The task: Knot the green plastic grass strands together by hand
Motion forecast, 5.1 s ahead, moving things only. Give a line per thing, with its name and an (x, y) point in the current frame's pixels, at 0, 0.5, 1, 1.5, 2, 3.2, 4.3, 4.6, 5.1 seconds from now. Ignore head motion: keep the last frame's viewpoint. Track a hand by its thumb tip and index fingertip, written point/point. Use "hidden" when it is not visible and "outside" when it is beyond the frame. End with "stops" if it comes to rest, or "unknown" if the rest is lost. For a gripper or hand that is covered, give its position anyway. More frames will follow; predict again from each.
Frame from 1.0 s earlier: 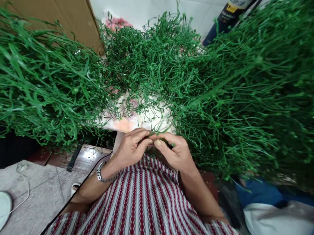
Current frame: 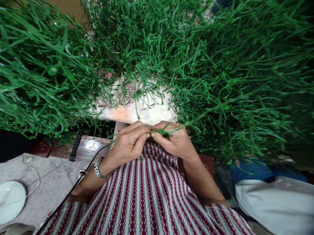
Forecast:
green plastic grass strand: (159, 131) (158, 132) (140, 140) (147, 125) (149, 126) (144, 127) (141, 120) (143, 122) (140, 121)
small bunch of green plastic sprigs: hidden hidden (184, 151) (164, 133) (155, 134) (153, 139) (155, 138) (158, 143) (155, 137)
left hand: (147, 135)/(151, 137) (148, 136)/(145, 143) (137, 140)/(136, 149) (146, 133)/(147, 133) (148, 131)/(148, 134) (147, 132)/(145, 134) (147, 128)/(143, 133) (148, 132)/(144, 136) (146, 129)/(142, 132)
right hand: (153, 133)/(149, 133) (152, 138)/(150, 138) (165, 153)/(166, 157) (157, 131)/(158, 137) (148, 134)/(149, 137) (143, 140)/(149, 146) (147, 141)/(148, 146) (149, 146)/(152, 152) (146, 140)/(147, 141)

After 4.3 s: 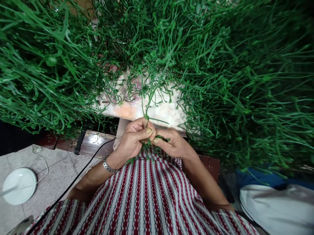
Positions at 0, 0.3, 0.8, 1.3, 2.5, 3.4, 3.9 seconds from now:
green plastic grass strand: (147, 119) (149, 121) (146, 120) (145, 117) (131, 117) (145, 123) (142, 114)
small bunch of green plastic sprigs: (162, 139) (164, 144) (162, 138) (162, 138) (176, 133) (162, 147) (185, 139)
left hand: (154, 129)/(148, 133) (155, 133)/(150, 137) (152, 129)/(148, 132) (152, 126)/(147, 127) (140, 127)/(137, 129) (150, 133)/(148, 137) (152, 123)/(149, 125)
right hand: (153, 142)/(153, 146) (155, 148)/(157, 153) (152, 140)/(153, 142) (153, 136)/(152, 138) (169, 133)/(167, 135) (153, 154)/(150, 156) (176, 138)/(173, 142)

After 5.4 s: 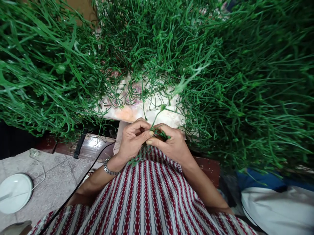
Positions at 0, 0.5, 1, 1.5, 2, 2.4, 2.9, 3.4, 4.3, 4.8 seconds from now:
green plastic grass strand: (153, 124) (146, 123) (137, 122) (143, 127) (147, 125) (147, 118) (123, 113) (125, 108) (155, 124) (161, 129)
small bunch of green plastic sprigs: (161, 135) (158, 140) (162, 141) (162, 146) (162, 146) (175, 143) (164, 140) (163, 138) (182, 144) (191, 142)
left hand: (154, 132)/(150, 131) (150, 132)/(146, 132) (148, 133)/(145, 133) (149, 138)/(147, 140) (149, 136)/(145, 142) (143, 124)/(138, 130) (130, 117)/(129, 124) (130, 111)/(134, 123) (148, 126)/(154, 126) (153, 133)/(153, 136)
right hand: (148, 140)/(152, 135) (149, 139)/(153, 144) (151, 144)/(150, 147) (152, 152)/(148, 151) (152, 150)/(153, 155) (166, 148)/(164, 151) (158, 139)/(153, 139) (153, 137)/(152, 133) (173, 134)/(165, 128) (187, 133)/(179, 132)

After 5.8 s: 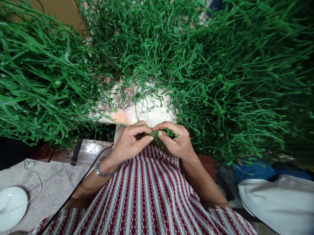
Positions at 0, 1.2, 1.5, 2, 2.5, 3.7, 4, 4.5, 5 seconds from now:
green plastic grass strand: (155, 135) (145, 147) (150, 136) (160, 142) (154, 128) (158, 127) (155, 133) (151, 136) (153, 139)
small bunch of green plastic sprigs: (169, 134) (189, 156) (209, 157) hidden hidden hidden hidden hidden hidden
left hand: (154, 137)/(155, 138) (136, 143)/(142, 147) (146, 134)/(146, 135) (157, 140)/(157, 139) (153, 125)/(154, 123) (156, 124)/(155, 122) (152, 132)/(151, 131) (149, 136)/(152, 136) (148, 140)/(150, 143)
right hand: (158, 133)/(155, 132) (179, 144)/(175, 150) (195, 149)/(191, 145) (231, 115)/(258, 92) (249, 130)/(286, 103) unknown

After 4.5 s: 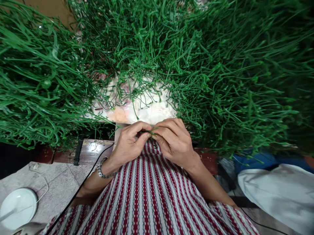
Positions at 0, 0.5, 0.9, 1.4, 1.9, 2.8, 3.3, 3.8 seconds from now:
green plastic grass strand: (151, 133) (153, 135) (150, 140) (146, 136) (144, 135) outside hidden hidden
left hand: (149, 133)/(151, 133) (148, 137)/(150, 139) (148, 143)/(143, 148) (148, 140)/(141, 145) (144, 135)/(143, 137) unknown
right hand: (156, 136)/(153, 133) (152, 138)/(152, 138) (153, 141)/(153, 147) (151, 138)/(149, 142) (143, 143)/(145, 147) (137, 136)/(139, 141) (133, 138)/(135, 142) (136, 139)/(137, 142)

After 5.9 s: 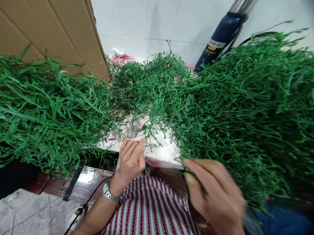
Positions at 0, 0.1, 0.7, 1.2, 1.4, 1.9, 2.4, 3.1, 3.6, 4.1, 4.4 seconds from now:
green plastic grass strand: hidden hidden (191, 167) (163, 178) (150, 190) (148, 159) (153, 145) (147, 138) (147, 137) (133, 146) (121, 143)
left hand: (139, 148)/(146, 139) (139, 150)/(148, 141) (147, 153)/(153, 145) (138, 158)/(143, 148) (159, 153)/(163, 146) (148, 141)/(152, 138) (149, 146)/(152, 146) (141, 141)/(144, 135) (142, 141)/(147, 137) (128, 149)/(127, 143) (107, 156)/(107, 151)
right hand: (192, 175)/(188, 165) (183, 170)/(179, 158) (180, 162)/(171, 160) (161, 177)/(153, 175) (149, 182)/(147, 182) (148, 187)/(143, 174) (159, 138)/(152, 133) (163, 137)/(156, 134) (158, 135)/(154, 125) (162, 124)/(159, 109) (160, 117)/(163, 101)

